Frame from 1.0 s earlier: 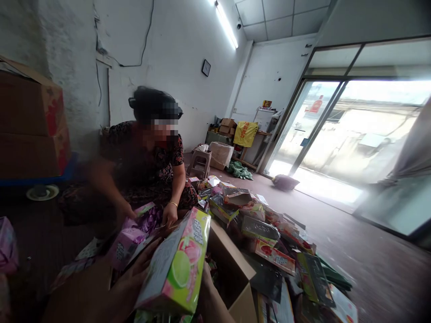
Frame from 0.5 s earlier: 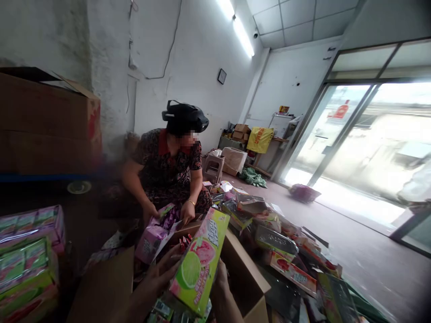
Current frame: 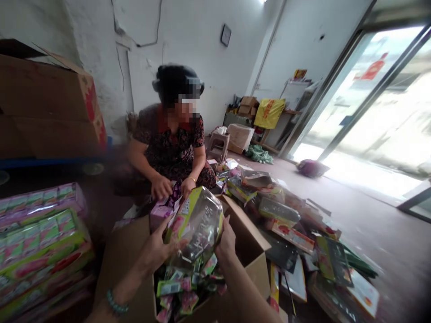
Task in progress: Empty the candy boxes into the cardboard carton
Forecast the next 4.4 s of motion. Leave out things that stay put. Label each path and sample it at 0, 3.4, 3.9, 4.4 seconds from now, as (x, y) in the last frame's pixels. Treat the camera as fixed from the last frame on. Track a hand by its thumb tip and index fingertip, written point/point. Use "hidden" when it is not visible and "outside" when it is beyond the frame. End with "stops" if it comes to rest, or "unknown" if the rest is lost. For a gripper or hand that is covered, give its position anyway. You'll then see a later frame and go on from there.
green and pink candy box: (197, 227) hidden hidden (171, 252)
right hand: (220, 216)/(218, 216) (214, 251)/(218, 241) (204, 230)/(206, 241) (188, 234)/(180, 235)

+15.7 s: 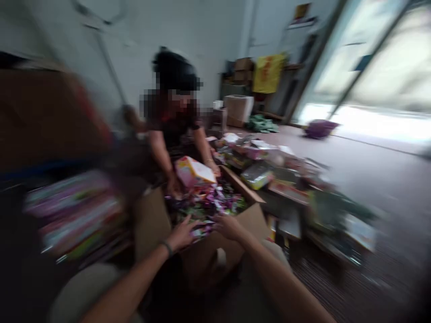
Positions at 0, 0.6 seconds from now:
left hand: (194, 238)/(198, 223) (90, 230)/(82, 209)
right hand: (212, 227)/(211, 220) (186, 227)/(183, 224)

